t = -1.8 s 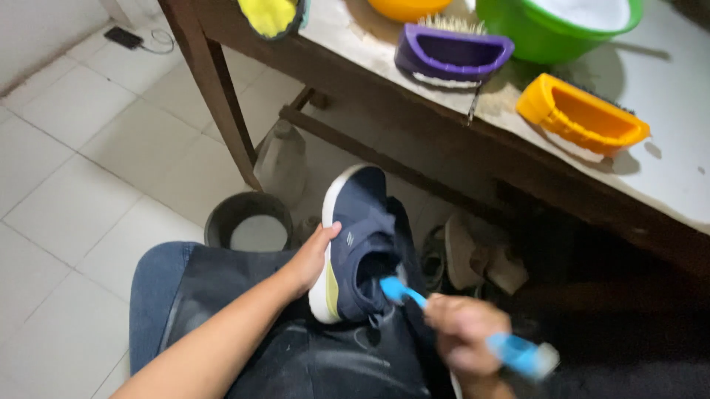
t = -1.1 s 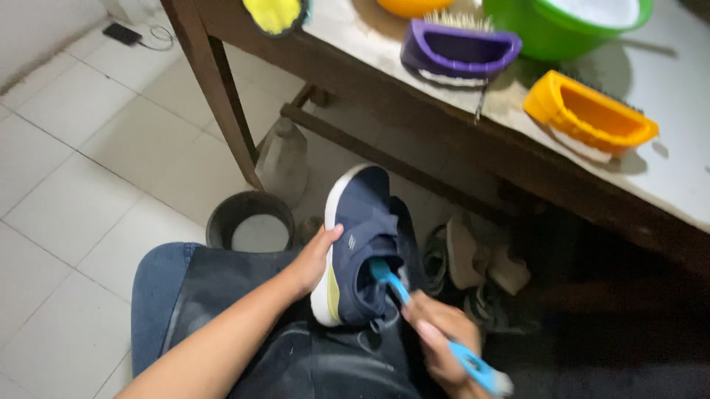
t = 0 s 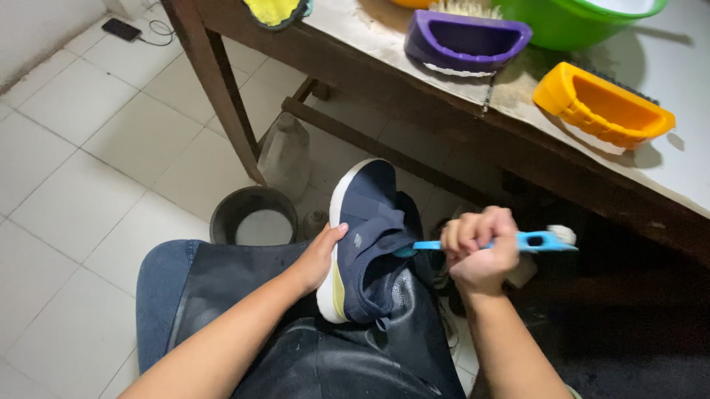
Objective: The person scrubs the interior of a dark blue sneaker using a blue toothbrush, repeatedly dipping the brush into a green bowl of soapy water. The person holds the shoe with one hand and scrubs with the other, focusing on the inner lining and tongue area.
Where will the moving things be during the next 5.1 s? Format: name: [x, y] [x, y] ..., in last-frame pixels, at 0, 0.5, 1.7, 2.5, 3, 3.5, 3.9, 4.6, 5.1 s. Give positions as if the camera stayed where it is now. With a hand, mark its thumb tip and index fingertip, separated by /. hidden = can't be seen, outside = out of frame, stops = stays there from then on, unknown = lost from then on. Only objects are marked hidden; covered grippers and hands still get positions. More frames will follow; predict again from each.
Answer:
dark blue sneaker: [365, 242] [362, 240] [361, 241] [361, 245] [372, 240] [371, 233] [315, 200] [310, 198] [317, 203]
blue long-handled toothbrush: [486, 244] [421, 250] [414, 259] [436, 283] [507, 284] [567, 342] [494, 257] [480, 235] [468, 277]
left hand: [353, 229]/[357, 210] [350, 228]/[360, 215] [350, 230]/[362, 218] [334, 229]/[355, 237] [329, 218]/[371, 231] [321, 211]/[367, 203] [260, 237]/[311, 200] [248, 230]/[298, 187] [252, 245]/[304, 208]
right hand: [490, 218]/[474, 248] [440, 210]/[436, 240] [431, 218]/[427, 255] [409, 261]/[419, 301] [604, 273]/[558, 307] [588, 342]/[600, 353] [442, 265]/[446, 261] [429, 239]/[429, 249] [401, 285]/[452, 296]

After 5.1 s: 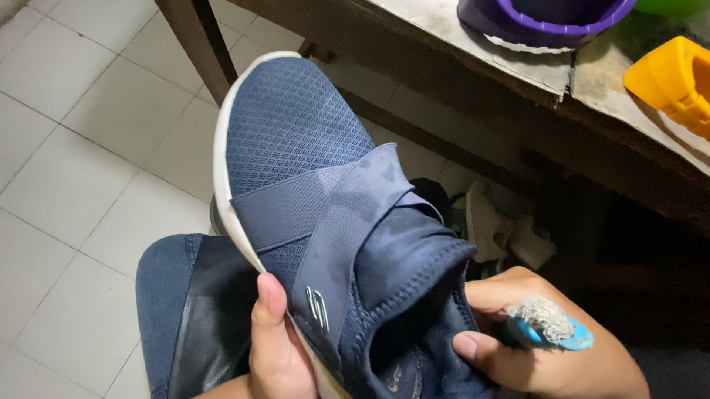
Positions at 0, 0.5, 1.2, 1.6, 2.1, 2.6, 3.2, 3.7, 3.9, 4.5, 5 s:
dark blue sneaker: [338, 227] [342, 211] [258, 192] [314, 154] [368, 174] [376, 172] [387, 200] [389, 218] [387, 216] [390, 216] [395, 220]
blue long-handled toothbrush: [535, 328] [533, 320] [542, 265] outside outside outside [550, 311] [531, 262] [535, 225] [511, 243] [564, 243]
left hand: [259, 288]/[322, 231] [270, 273]/[326, 226] [279, 280]/[331, 229] [286, 231]/[331, 193] [328, 202]/[378, 174] [345, 189]/[386, 170] [353, 190]/[389, 195] [367, 215]/[378, 205] [364, 213]/[375, 204] [372, 216]/[384, 203] [376, 218]/[386, 201]
right hand: [448, 336]/[508, 342] [455, 301]/[497, 321] [502, 286]/[457, 250] outside outside outside [558, 336]/[506, 304] [589, 224]/[532, 277] [561, 187]/[524, 231] [560, 208]/[511, 249] [642, 216]/[577, 251]

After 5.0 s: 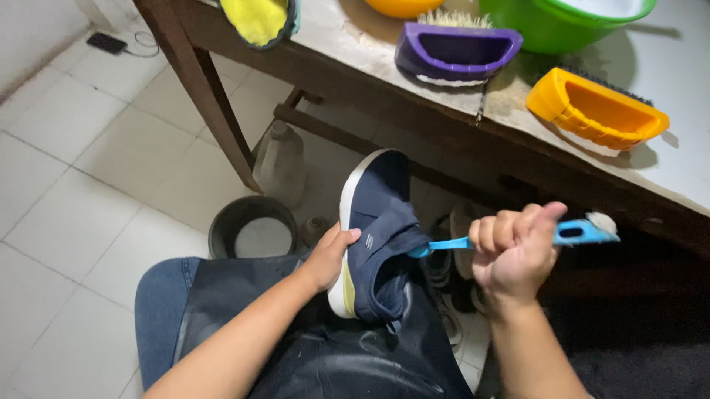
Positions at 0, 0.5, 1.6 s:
dark blue sneaker: [376, 235] [370, 236] [360, 233]
blue long-handled toothbrush: [510, 238] [509, 257] [471, 264]
left hand: [358, 233]/[367, 219] [346, 234]/[357, 227] [337, 233]/[348, 226]
right hand: [565, 210]/[522, 245] [550, 231]/[517, 264] [492, 242]/[466, 269]

